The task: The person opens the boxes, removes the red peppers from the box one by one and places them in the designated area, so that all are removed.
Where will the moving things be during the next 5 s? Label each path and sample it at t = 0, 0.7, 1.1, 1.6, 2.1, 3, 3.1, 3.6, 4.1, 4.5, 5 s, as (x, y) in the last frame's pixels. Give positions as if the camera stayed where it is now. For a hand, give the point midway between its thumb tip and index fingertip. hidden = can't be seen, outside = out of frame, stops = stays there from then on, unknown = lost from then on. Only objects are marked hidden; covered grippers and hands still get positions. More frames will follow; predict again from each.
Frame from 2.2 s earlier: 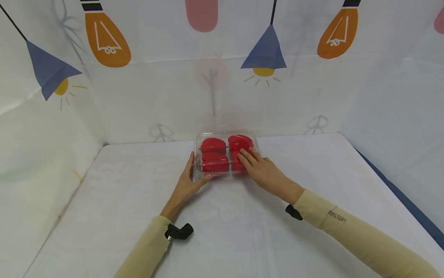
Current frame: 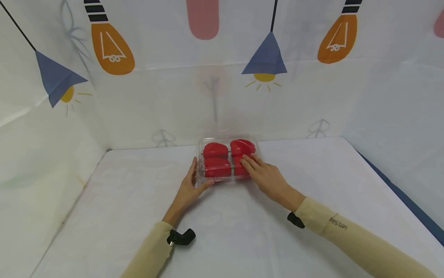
clear plastic clamshell box: (230, 159) (230, 160) (230, 159) (230, 158) (231, 155) (230, 149) (230, 149) (230, 146) stops
right hand: (250, 171) (250, 169) (253, 167) (257, 152) (265, 138) (262, 113) (263, 111) (260, 108) (258, 110) (258, 115) (257, 130)

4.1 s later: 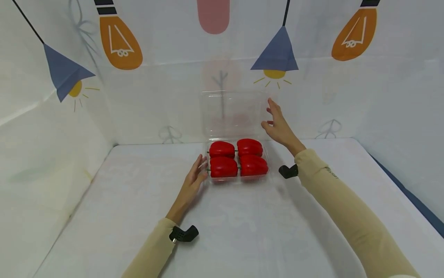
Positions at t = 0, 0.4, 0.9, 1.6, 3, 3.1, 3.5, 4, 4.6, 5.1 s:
right hand: (267, 108) (268, 113) (266, 129) (257, 155) (256, 167) (256, 167) (254, 166) (255, 168) (257, 167) (261, 163)

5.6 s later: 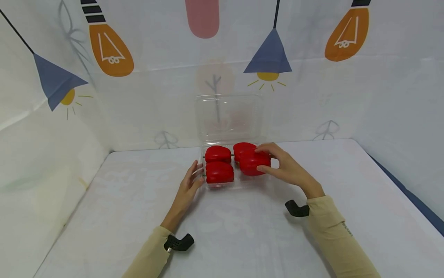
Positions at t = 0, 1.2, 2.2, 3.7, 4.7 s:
red bell pepper: (255, 163) (265, 151) (273, 146) (284, 150) (284, 152)
right hand: (259, 162) (268, 150) (278, 144) (291, 145) (290, 148)

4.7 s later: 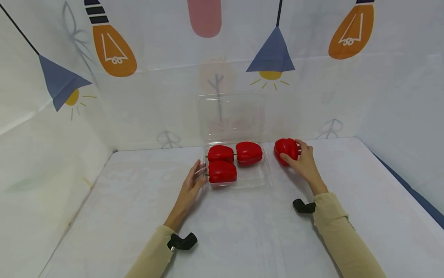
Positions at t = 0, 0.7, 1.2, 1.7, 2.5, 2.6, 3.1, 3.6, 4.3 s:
right hand: (293, 148) (295, 147) (297, 145) (297, 139) (279, 145) (276, 146) (264, 153) (255, 157) (247, 156)

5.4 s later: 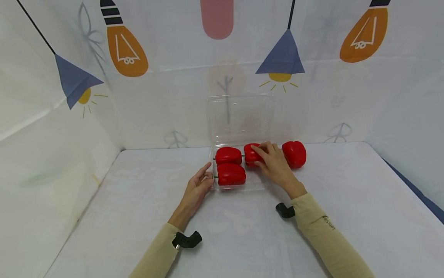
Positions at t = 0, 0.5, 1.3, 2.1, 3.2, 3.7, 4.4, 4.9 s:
red bell pepper: (256, 154) (255, 155) (266, 148) (279, 144) (292, 139) (301, 139) (310, 139) (315, 141)
right hand: (255, 156) (255, 155) (267, 145) (283, 138) (301, 133) (310, 131) (323, 131) (330, 132)

